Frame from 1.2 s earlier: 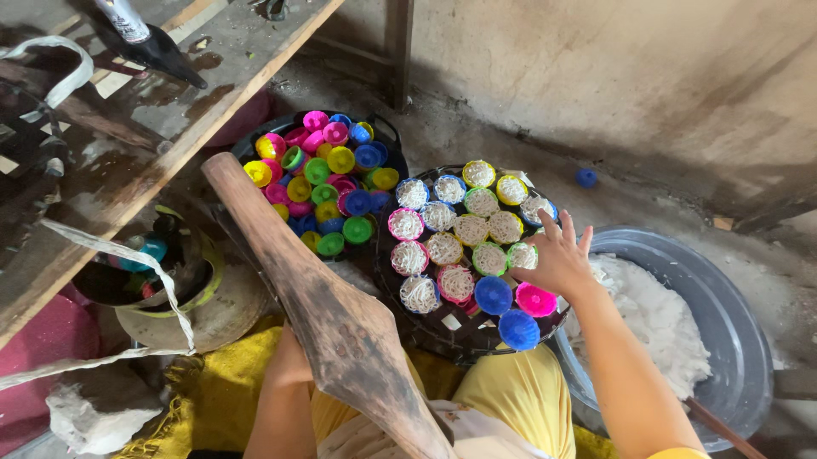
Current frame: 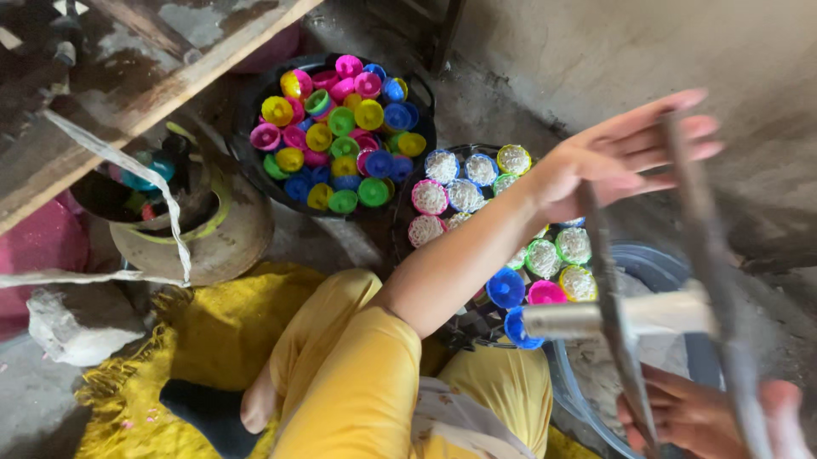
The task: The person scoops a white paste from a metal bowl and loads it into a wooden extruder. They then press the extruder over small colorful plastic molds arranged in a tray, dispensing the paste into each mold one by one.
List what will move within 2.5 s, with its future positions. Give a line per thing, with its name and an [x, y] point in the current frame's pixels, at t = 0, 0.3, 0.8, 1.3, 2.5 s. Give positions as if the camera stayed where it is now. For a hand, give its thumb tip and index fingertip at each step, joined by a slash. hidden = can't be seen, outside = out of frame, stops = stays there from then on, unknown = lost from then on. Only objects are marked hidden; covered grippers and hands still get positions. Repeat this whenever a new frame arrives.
wooden extruder press: [664, 310] [590, 282] [570, 267] [567, 281] [642, 285]
left hand: [625, 187]/[683, 103] [502, 121]/[553, 134] [482, 109]/[525, 126] [481, 128]/[516, 147] [575, 90]/[648, 92]
right hand: [775, 382]/[627, 371] [663, 338]/[590, 331] [629, 327]/[581, 325] [620, 347]/[588, 362] [697, 352]/[643, 365]

